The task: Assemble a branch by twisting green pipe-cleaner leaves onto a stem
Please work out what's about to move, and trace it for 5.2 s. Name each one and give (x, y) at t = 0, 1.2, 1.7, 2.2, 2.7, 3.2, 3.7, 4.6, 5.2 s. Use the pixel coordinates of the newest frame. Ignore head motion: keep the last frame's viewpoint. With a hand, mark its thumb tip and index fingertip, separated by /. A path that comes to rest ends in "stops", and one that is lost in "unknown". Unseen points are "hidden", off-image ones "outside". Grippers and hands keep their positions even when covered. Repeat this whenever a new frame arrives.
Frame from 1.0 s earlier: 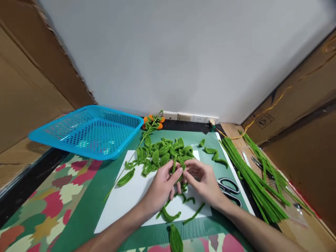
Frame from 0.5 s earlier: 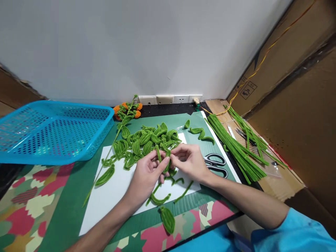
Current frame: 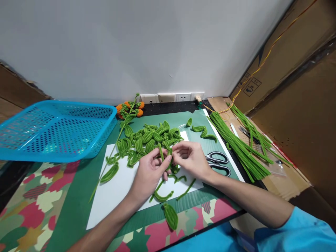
green pipe-cleaner leaf: (164, 155) (161, 155) (161, 156) (160, 158) (159, 160) (160, 158) (162, 159) stops
right hand: (171, 157)/(171, 153) (168, 155)/(168, 145) (169, 155)/(166, 152) (172, 160)/(170, 160) (173, 161)/(170, 164) (174, 158)/(171, 162) (173, 156)/(172, 158) (183, 148)/(169, 145) (178, 157)/(171, 156)

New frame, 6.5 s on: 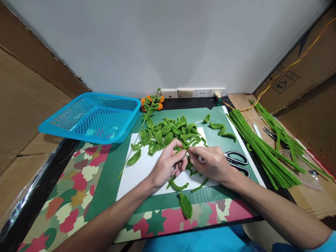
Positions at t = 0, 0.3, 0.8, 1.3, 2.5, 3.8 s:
left hand: (188, 149)/(183, 152) (189, 148)/(184, 151) (188, 147)/(183, 150) (188, 148)/(184, 150) (191, 151)/(189, 152) (194, 153)/(191, 155)
right hand: (192, 153)/(189, 155) (192, 151)/(190, 153) (191, 150)/(191, 153) (189, 155)/(190, 159) (198, 148)/(188, 148) (198, 154)/(191, 154)

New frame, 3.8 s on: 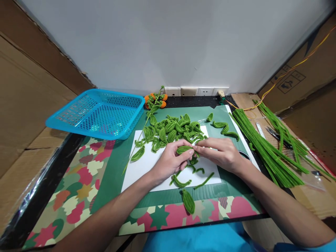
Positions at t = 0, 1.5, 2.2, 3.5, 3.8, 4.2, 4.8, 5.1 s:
left hand: (197, 149)/(195, 152) (195, 151)/(193, 152) (194, 146)/(192, 149) (195, 147)/(192, 150) (198, 152)/(196, 156) (199, 154)/(196, 162) (189, 152)/(194, 151) (193, 153)/(197, 155)
right hand: (201, 151)/(194, 151) (197, 150)/(197, 156) (199, 148)/(195, 149) (201, 152)/(190, 149) (203, 158)/(193, 158) (197, 155)/(195, 157) (192, 147)/(197, 157) (198, 152)/(199, 158)

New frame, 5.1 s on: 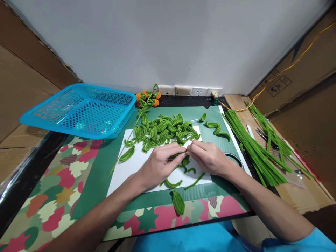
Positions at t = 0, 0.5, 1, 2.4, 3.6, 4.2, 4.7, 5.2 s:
green pipe-cleaner leaf: (177, 155) (180, 157) (177, 158) (179, 159) (177, 156) (184, 153) (185, 147) (184, 147)
left hand: (184, 155)/(188, 157) (181, 161)/(186, 163) (185, 159)/(184, 170) (189, 157)/(189, 166) (188, 154)/(188, 163) (182, 155)/(188, 156) (189, 150)/(187, 160) (188, 151)/(184, 151)
right hand: (190, 153)/(190, 159) (182, 151)/(191, 160) (190, 157)/(189, 161) (189, 148)/(193, 159) (189, 147)/(192, 155) (185, 146)/(194, 155) (191, 140)/(196, 151) (191, 140)/(195, 153)

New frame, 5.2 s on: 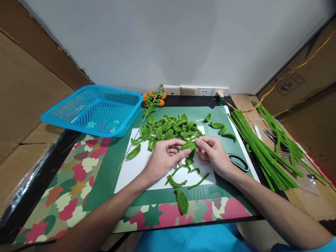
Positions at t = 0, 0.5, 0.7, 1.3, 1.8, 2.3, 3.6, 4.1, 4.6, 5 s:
green pipe-cleaner leaf: (188, 146) (188, 143) (184, 140) (189, 150) (189, 151) (189, 151) (184, 143) (183, 142) (185, 141) (188, 146)
left hand: (192, 150)/(189, 150) (185, 140)/(178, 151) (182, 138)/(175, 149) (193, 157)/(180, 159) (196, 158)/(186, 167) (195, 157)/(192, 167) (186, 150)/(182, 156) (184, 146)/(180, 144) (184, 143)/(182, 134) (190, 156)/(189, 136)
right hand: (195, 139)/(200, 153) (197, 139)/(192, 136) (198, 143)/(189, 135) (195, 146)/(188, 145) (194, 147)/(186, 147) (193, 152)/(184, 147) (195, 144)/(193, 136) (194, 151)/(183, 147) (193, 149)/(185, 140) (190, 154)/(189, 151)

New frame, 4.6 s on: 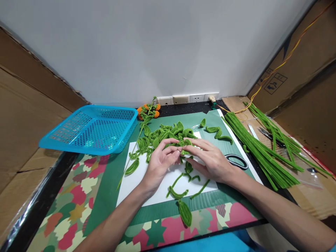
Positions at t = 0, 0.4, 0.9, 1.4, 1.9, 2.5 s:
green pipe-cleaner leaf: (182, 150) (186, 155) (186, 157) (185, 160) (184, 161) (180, 159)
left hand: (180, 153)/(179, 143) (188, 165)/(186, 145) (182, 154)/(181, 155) (182, 153)/(182, 155) (181, 152)/(181, 153) (178, 150)/(178, 152)
right hand: (191, 157)/(182, 149) (189, 163)/(187, 160) (187, 162)/(185, 157) (185, 167)/(185, 165) (184, 167)/(185, 170) (183, 164)/(185, 165)

